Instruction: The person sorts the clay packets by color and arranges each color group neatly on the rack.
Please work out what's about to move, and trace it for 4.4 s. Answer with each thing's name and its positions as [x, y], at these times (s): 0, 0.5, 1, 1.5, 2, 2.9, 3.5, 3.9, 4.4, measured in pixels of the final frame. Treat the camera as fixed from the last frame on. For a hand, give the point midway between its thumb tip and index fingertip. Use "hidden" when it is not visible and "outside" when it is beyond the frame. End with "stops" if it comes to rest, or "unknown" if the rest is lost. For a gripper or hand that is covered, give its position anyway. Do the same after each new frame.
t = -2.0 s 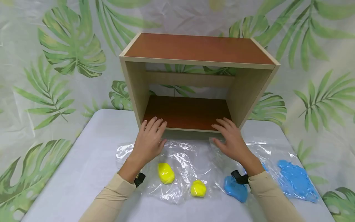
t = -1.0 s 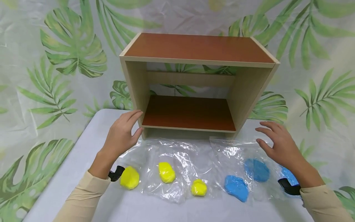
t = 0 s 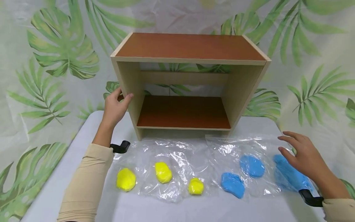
large blue clay packet: [291, 173] [291, 173] [291, 173] [289, 172] [290, 173] [295, 173] [296, 170] [298, 167] [304, 158]
right hand: [280, 144] [284, 149] [292, 161] [293, 168] [295, 166] [300, 160] [304, 158] [305, 156] [313, 147]

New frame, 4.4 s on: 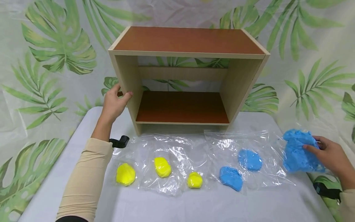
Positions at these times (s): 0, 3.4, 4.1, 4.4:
large blue clay packet: [301, 151] hidden hidden [265, 31]

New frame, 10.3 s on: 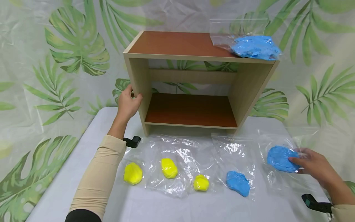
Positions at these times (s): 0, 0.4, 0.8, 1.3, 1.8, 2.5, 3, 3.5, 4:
round blue clay packet: [283, 158] [285, 156] [272, 155] [253, 152] [225, 145] [203, 135] [195, 116] [191, 69] hidden
right hand: [293, 153] [295, 151] [280, 149] [260, 145] [233, 139] [213, 129] [206, 110] [204, 61] unknown

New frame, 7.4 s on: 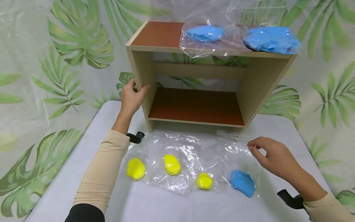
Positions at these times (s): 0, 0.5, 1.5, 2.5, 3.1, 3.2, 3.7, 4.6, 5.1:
small oblong blue clay packet: [242, 183] [242, 183] [248, 180] [249, 173] [250, 169] [251, 169] [254, 167] [245, 159] [249, 142]
right hand: [250, 148] [256, 166] [255, 167] [253, 165] [254, 162] [254, 162] [256, 160] [245, 151] [249, 140]

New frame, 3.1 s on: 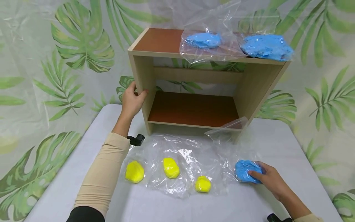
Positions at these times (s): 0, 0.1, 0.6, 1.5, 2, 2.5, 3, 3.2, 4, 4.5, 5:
small oblong blue clay packet: [248, 171] [248, 171] [251, 169] [242, 160] [245, 143] [231, 126] [214, 114] [204, 106] [184, 79] [177, 36] hidden
right hand: [252, 165] [252, 165] [253, 163] [242, 153] [247, 142] [232, 122] [215, 110] [206, 103] [188, 76] [181, 33] unknown

